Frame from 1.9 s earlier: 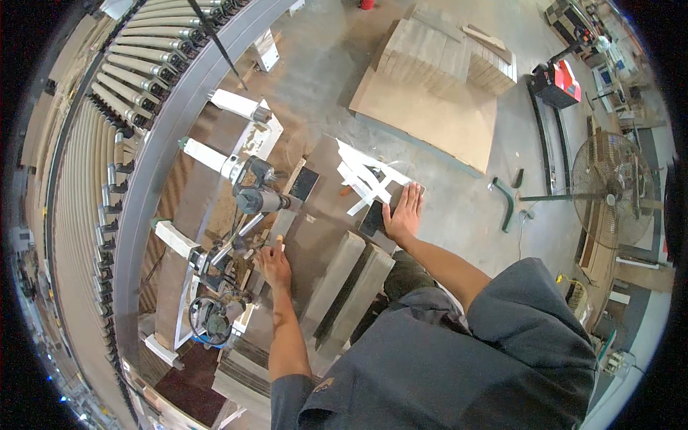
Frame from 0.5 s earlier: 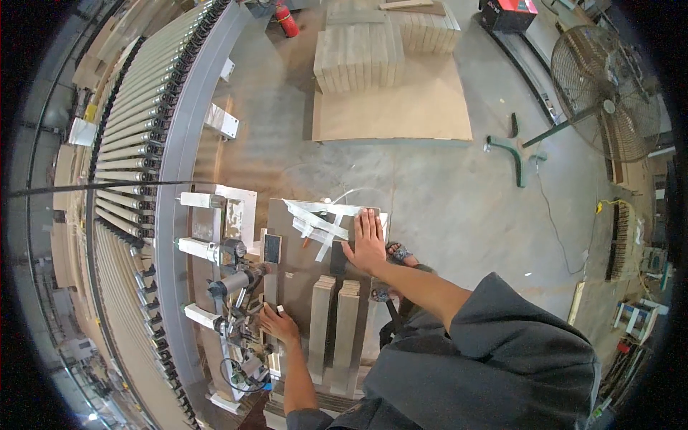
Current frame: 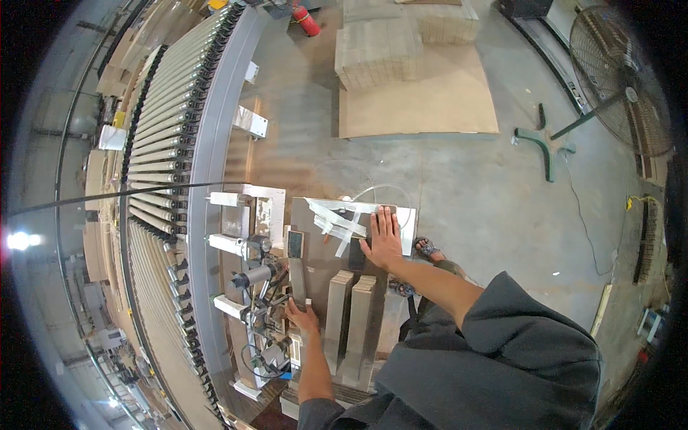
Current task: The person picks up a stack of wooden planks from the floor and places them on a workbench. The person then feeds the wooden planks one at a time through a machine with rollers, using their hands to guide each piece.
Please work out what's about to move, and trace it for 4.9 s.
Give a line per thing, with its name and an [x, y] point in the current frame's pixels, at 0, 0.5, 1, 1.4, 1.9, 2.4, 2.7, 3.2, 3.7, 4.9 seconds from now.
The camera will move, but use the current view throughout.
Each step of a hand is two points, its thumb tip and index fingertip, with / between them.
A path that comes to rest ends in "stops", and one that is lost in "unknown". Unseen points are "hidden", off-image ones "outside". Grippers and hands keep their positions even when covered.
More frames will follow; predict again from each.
grey wooden plank: [299, 301] [291, 324] [312, 394] [321, 399] [321, 399] hidden hidden hidden hidden hidden
grey wooden plank: [337, 317] [337, 317] [337, 317] [337, 317] [341, 316] [306, 302] [309, 293] [305, 290] [304, 286] [299, 292]
left hand: [307, 304]/[289, 297] [303, 327]/[290, 313] [325, 387]/[309, 392] [327, 369]/[314, 368] [345, 335]/[331, 323] [310, 324]/[299, 312] [311, 315]/[300, 305] [308, 312]/[300, 303] [308, 306]/[304, 296] [306, 305]/[304, 294]

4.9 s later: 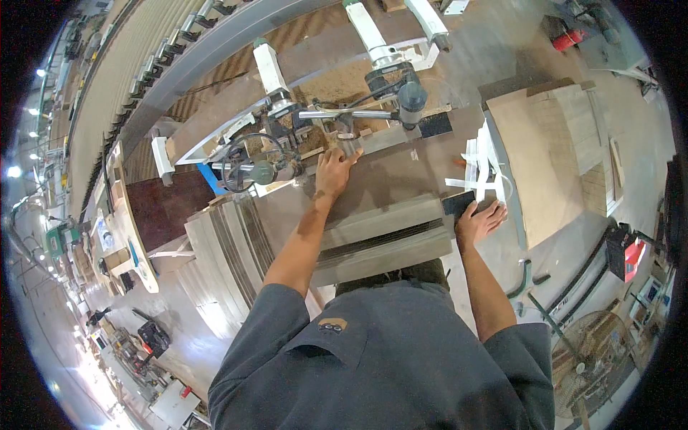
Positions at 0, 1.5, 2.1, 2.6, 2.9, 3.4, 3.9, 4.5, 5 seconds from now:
grey wooden plank: [361, 146] [362, 146] [359, 156] [347, 179] [311, 221] [250, 261] [260, 264] hidden hidden
grey wooden plank: [382, 219] [382, 219] [382, 219] [382, 219] [382, 219] [382, 219] [380, 216] [356, 161] [362, 141]
left hand: [347, 162]/[360, 153] [347, 161]/[347, 143] [349, 169]/[346, 146] [332, 193]/[332, 172] [309, 231]/[295, 216] [256, 261]/[237, 258] [367, 232]/[370, 210] [350, 179]/[354, 159] [353, 158]/[363, 143]

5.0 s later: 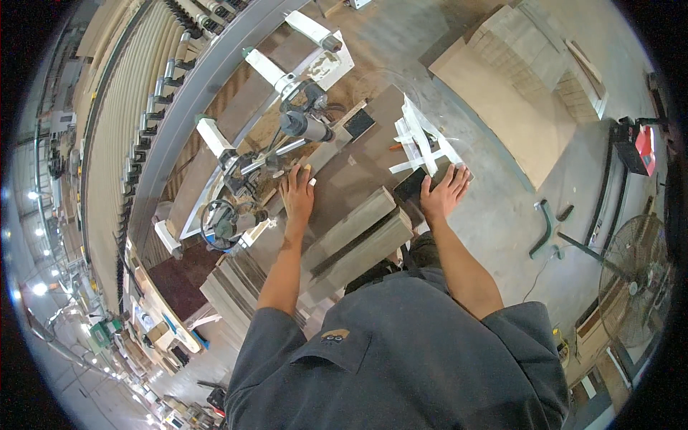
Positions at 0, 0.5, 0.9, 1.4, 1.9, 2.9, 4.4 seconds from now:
grey wooden plank: [312, 166] [312, 168] [307, 175] [311, 172] [316, 171] [318, 167] [329, 164]
left hand: [308, 184]/[309, 168] [306, 186]/[311, 173] [298, 195]/[302, 182] [308, 186]/[311, 176] [298, 206]/[304, 203] [293, 195]/[304, 194] [305, 187]/[316, 186]

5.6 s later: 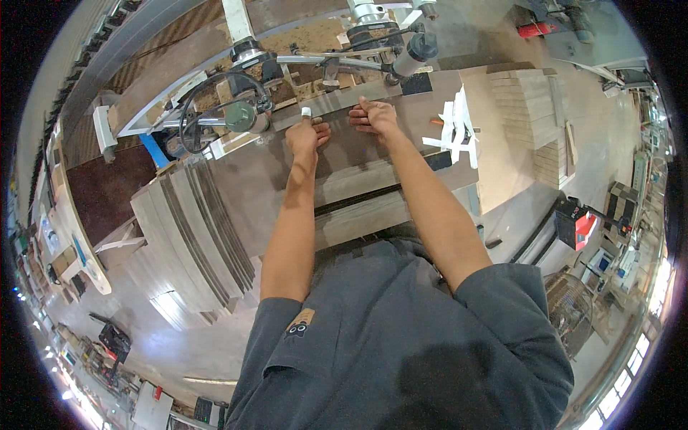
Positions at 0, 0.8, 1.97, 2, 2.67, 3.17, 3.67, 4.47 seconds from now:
grey wooden plank: [335, 102] [335, 103] [334, 114] [332, 116] [248, 208] [212, 232] hidden hidden
grey wooden plank: [355, 181] [355, 181] [355, 181] [355, 181] [355, 181] [330, 177] [327, 157] [340, 113]
left hand: [307, 116]/[320, 120] [306, 115]/[319, 121] [323, 125]/[313, 103] [325, 126]/[317, 104] [257, 241]/[241, 223] [224, 228]/[210, 223] [306, 167]/[315, 145] [314, 146]/[300, 118]
right hand: [360, 97]/[354, 109] [359, 96]/[353, 109] [347, 137]/[353, 114] [351, 142]/[357, 119] [370, 173]/[364, 147] [366, 181]/[350, 157] [356, 157]/[351, 133] [383, 113]/[411, 104]

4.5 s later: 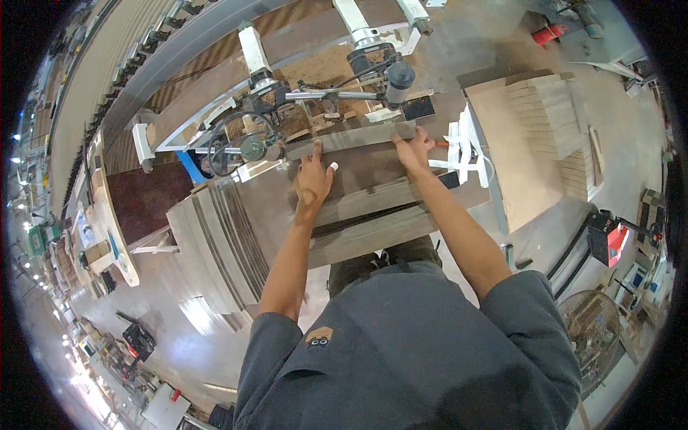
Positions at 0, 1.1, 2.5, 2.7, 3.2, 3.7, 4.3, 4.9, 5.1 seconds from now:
left hand: [330, 169]/[316, 144] [318, 170]/[313, 147] [308, 158]/[297, 141] [310, 156]/[303, 147] [299, 152]/[307, 153] [308, 151]/[317, 156] [310, 150]/[317, 155] stops
right hand: [393, 137]/[421, 126] [389, 133]/[411, 132] [389, 124]/[397, 123] [395, 122]/[397, 124] [368, 128]/[364, 132] [378, 122]/[370, 133] stops

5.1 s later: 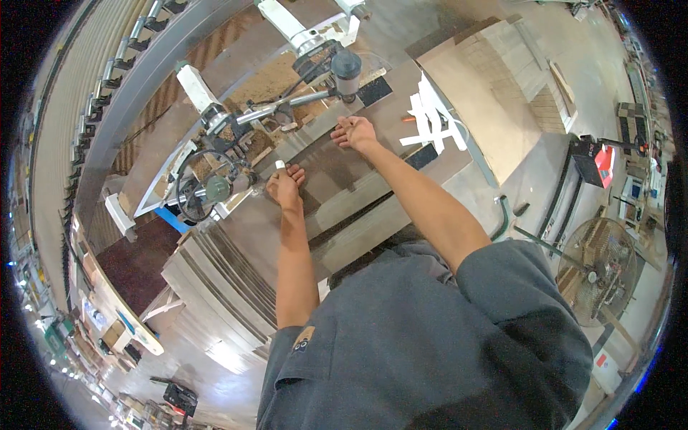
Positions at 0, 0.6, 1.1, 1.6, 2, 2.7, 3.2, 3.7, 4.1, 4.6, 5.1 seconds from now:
grey wooden plank: [307, 133] [306, 135] [305, 137] [303, 137] [311, 145] [245, 280] [241, 287] hidden hidden hidden hidden
grey wooden plank: [350, 200] [350, 200] [350, 200] [350, 200] [350, 200] [350, 200] [333, 206] [331, 191] [309, 150] stops
left hand: [280, 164]/[289, 167] [281, 161]/[289, 163] [280, 166]/[287, 167] [300, 157]/[286, 141] [310, 162]/[299, 142] [264, 287]/[242, 283] [284, 247]/[270, 233] [308, 226]/[305, 198] [296, 190]/[287, 176] [300, 180]/[293, 159] [284, 178]/[284, 155]
right hand: [338, 116]/[335, 128] [339, 115]/[337, 125] [336, 117]/[334, 125] [344, 140]/[342, 141] [428, 186]/[424, 178] [392, 229]/[375, 202] [368, 205]/[355, 179] [366, 189]/[353, 173] [339, 143]/[345, 118] [350, 131]/[381, 114] [347, 131]/[371, 115]

